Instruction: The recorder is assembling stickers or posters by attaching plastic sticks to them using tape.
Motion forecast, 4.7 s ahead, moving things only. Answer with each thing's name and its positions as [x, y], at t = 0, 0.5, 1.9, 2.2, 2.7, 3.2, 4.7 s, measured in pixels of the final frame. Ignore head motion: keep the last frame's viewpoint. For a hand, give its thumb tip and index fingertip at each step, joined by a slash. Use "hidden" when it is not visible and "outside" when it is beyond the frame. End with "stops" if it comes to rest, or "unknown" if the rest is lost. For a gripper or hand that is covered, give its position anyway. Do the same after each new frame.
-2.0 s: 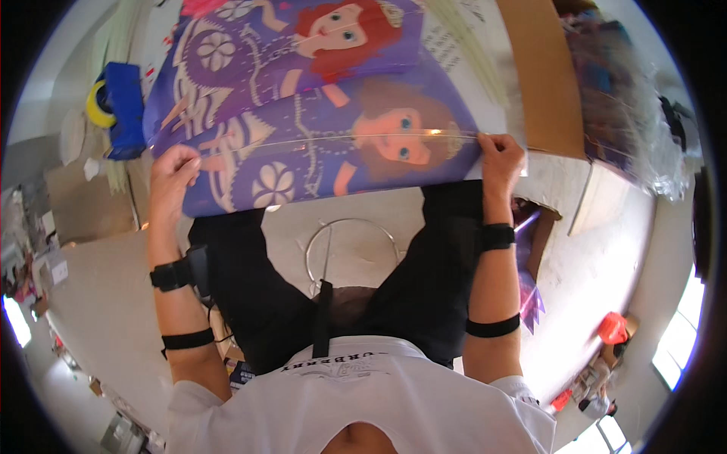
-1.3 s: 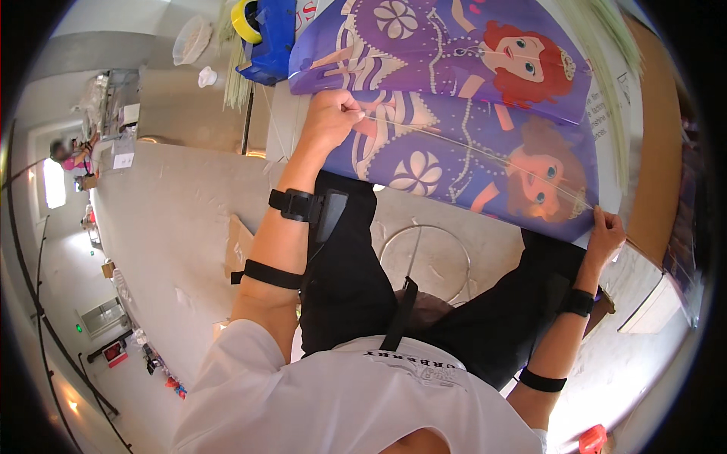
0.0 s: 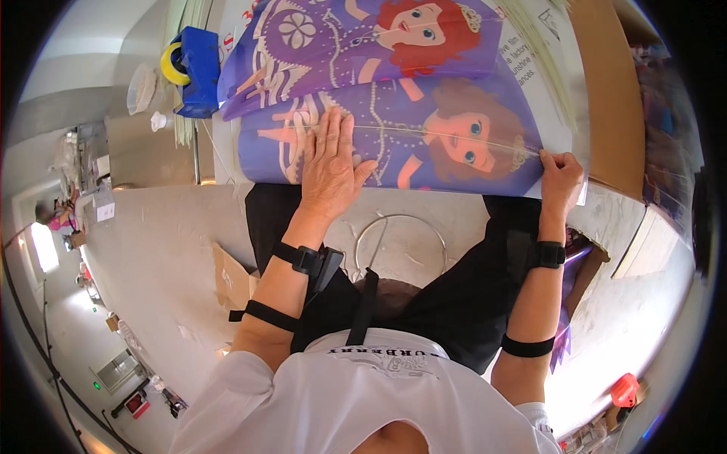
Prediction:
purple princess-print plastic sheet: [384, 132] [384, 132] [466, 126] [463, 124] [429, 134] [406, 126] [363, 55]
thin pale plastic stick: [409, 131] [409, 131] [441, 127] [439, 127] [435, 133] [420, 126] [377, 101]
long strip of clear tape: [403, 131] [410, 131] hidden hidden [464, 136] [443, 128] hidden
left hand: [369, 159]/[351, 118] [449, 176]/[435, 119] [542, 153]/[551, 153] [540, 152]/[543, 150] [542, 150]/[536, 144] [449, 105]/[445, 81] outside
right hand: [544, 152]/[550, 161] [542, 152]/[547, 163] [543, 161]/[546, 161] [545, 161]/[542, 161] [550, 148]/[539, 163] [536, 150]/[527, 163] [513, 91]/[503, 92]

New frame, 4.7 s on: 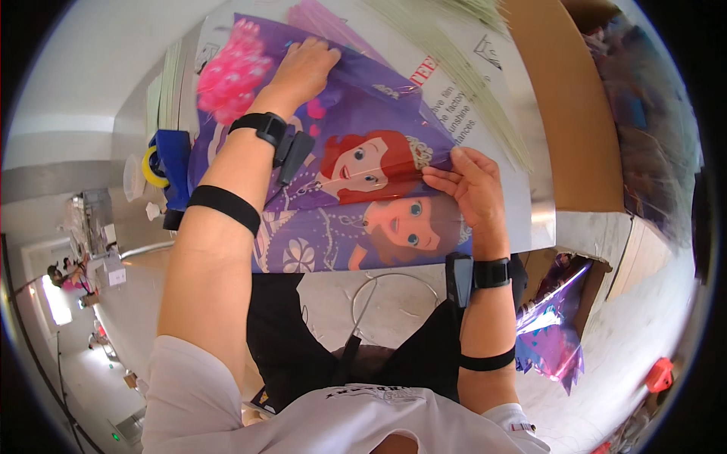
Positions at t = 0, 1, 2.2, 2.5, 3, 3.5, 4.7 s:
short piece of clear tape: hidden [179, 201] [176, 206] [179, 204] [185, 204] [185, 199] [450, 145]
left hand: [323, 66]/[335, 58] [173, 193]/[169, 196] [175, 207]/[174, 210] [170, 208]/[173, 207] [178, 206]/[181, 207] [178, 204]/[182, 201] [440, 141]/[448, 139]
right hand: [456, 151]/[448, 153] [474, 143]/[466, 143] [473, 144]/[466, 144] [474, 144]/[466, 144] [473, 143]/[465, 143] [470, 143]/[461, 142] [451, 157]/[449, 153]

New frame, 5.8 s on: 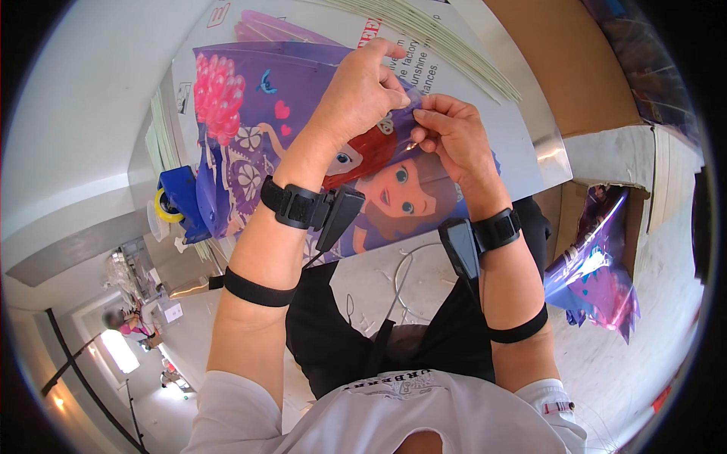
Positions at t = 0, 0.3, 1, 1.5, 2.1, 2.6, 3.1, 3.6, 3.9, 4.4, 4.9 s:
purple princess-print plastic sheet: [295, 136] [297, 136] [295, 138] [292, 136] [296, 136] [296, 136] [296, 136] [290, 136] [285, 134] [281, 112] [275, 89]
left hand: [405, 97]/[402, 58] [405, 95]/[400, 59] [397, 96]/[390, 59] [401, 107]/[397, 98] [408, 102]/[413, 89] [408, 101]/[410, 93] [404, 107]/[401, 101] [335, 96]/[348, 81] [337, 89]/[343, 79] [322, 54]/[323, 47] [310, 57]/[299, 28]
right hand: [417, 111]/[414, 108] [418, 111]/[414, 108] [416, 105]/[410, 112] [412, 108]/[408, 114] [421, 103]/[426, 105] [418, 105]/[417, 103] [413, 107]/[410, 114] [404, 107]/[406, 120] [399, 104]/[398, 109] [398, 108]/[410, 125] [452, 77]/[457, 69]

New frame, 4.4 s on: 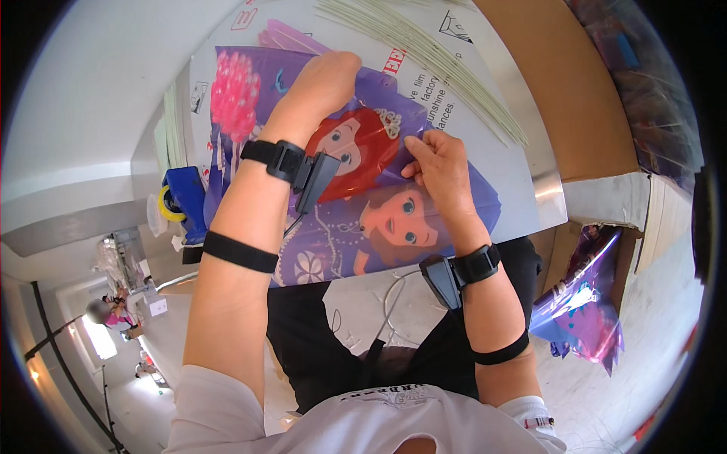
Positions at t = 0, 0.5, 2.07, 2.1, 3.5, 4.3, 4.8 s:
purple princess-print plastic sheet: [298, 131] [294, 106] [286, 120] stops
thin pale plastic stick: hidden hidden [356, 230] [356, 228] [351, 223] [352, 222] [327, 228]
left hand: [344, 77]/[346, 70] [332, 79]/[325, 48] [305, 241]/[305, 238] [305, 241]/[305, 238] [311, 235]/[312, 227] [307, 229]/[310, 227] [281, 241]/[276, 237]
right hand: [411, 142]/[420, 159] [466, 116]/[472, 110] [391, 223]/[384, 218] [391, 223]/[383, 219] [383, 220]/[380, 217] stops

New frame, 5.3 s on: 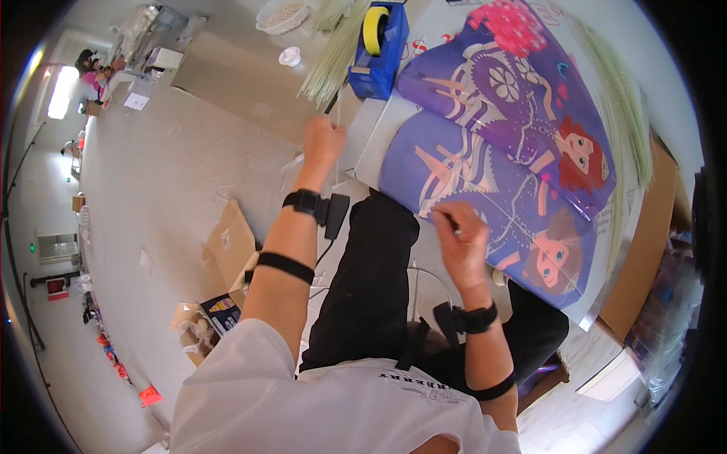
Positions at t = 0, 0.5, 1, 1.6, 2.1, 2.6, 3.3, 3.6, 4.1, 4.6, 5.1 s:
thin pale plastic stick: [381, 187] [343, 196] [345, 195] [348, 194] [347, 195] [326, 189] [349, 143] stops
long strip of clear tape: hidden hidden hidden [364, 67] [337, 273] [326, 268] [334, 210] [335, 206] stops
left hand: [335, 129]/[329, 133] [339, 251]/[336, 255] [336, 84]/[339, 90] [366, 72]/[346, 76] [323, 311]/[321, 316] [307, 330]/[301, 333] [293, 332]/[289, 334] [296, 332]/[292, 333] [298, 326]/[293, 328] [298, 323]/[294, 325] [287, 316]/[285, 317]
right hand: [439, 216]/[440, 212] [341, 216]/[343, 220] [343, 217]/[344, 224] [346, 218]/[348, 226] [344, 212]/[346, 218] [330, 214]/[328, 219] [380, 84]/[377, 90] [378, 81]/[380, 84] [375, 86]/[380, 88] [374, 83]/[376, 85] [384, 91]/[391, 91]

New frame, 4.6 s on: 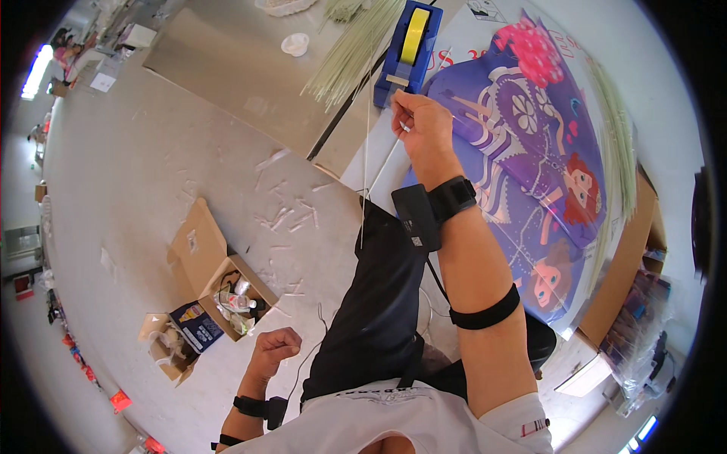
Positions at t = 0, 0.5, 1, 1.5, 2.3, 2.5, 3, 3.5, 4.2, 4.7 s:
long strip of clear tape: [350, 227] [346, 229] [487, 274] [526, 263] [525, 258] [523, 258] [513, 251] [507, 246] [509, 248] [518, 255]
left hand: [297, 350]/[292, 353] [283, 343]/[281, 344] [377, 224]/[379, 218] [456, 184]/[453, 183] [435, 164]/[434, 166] [434, 163]/[434, 166] [437, 168]/[436, 168] [436, 172]/[433, 168] [436, 169]/[433, 164] [481, 254]/[500, 219]
right hand: [399, 91]/[401, 94] [419, 106]/[425, 107] [586, 309]/[584, 311] [581, 328]/[579, 333] [562, 308]/[561, 312] stops

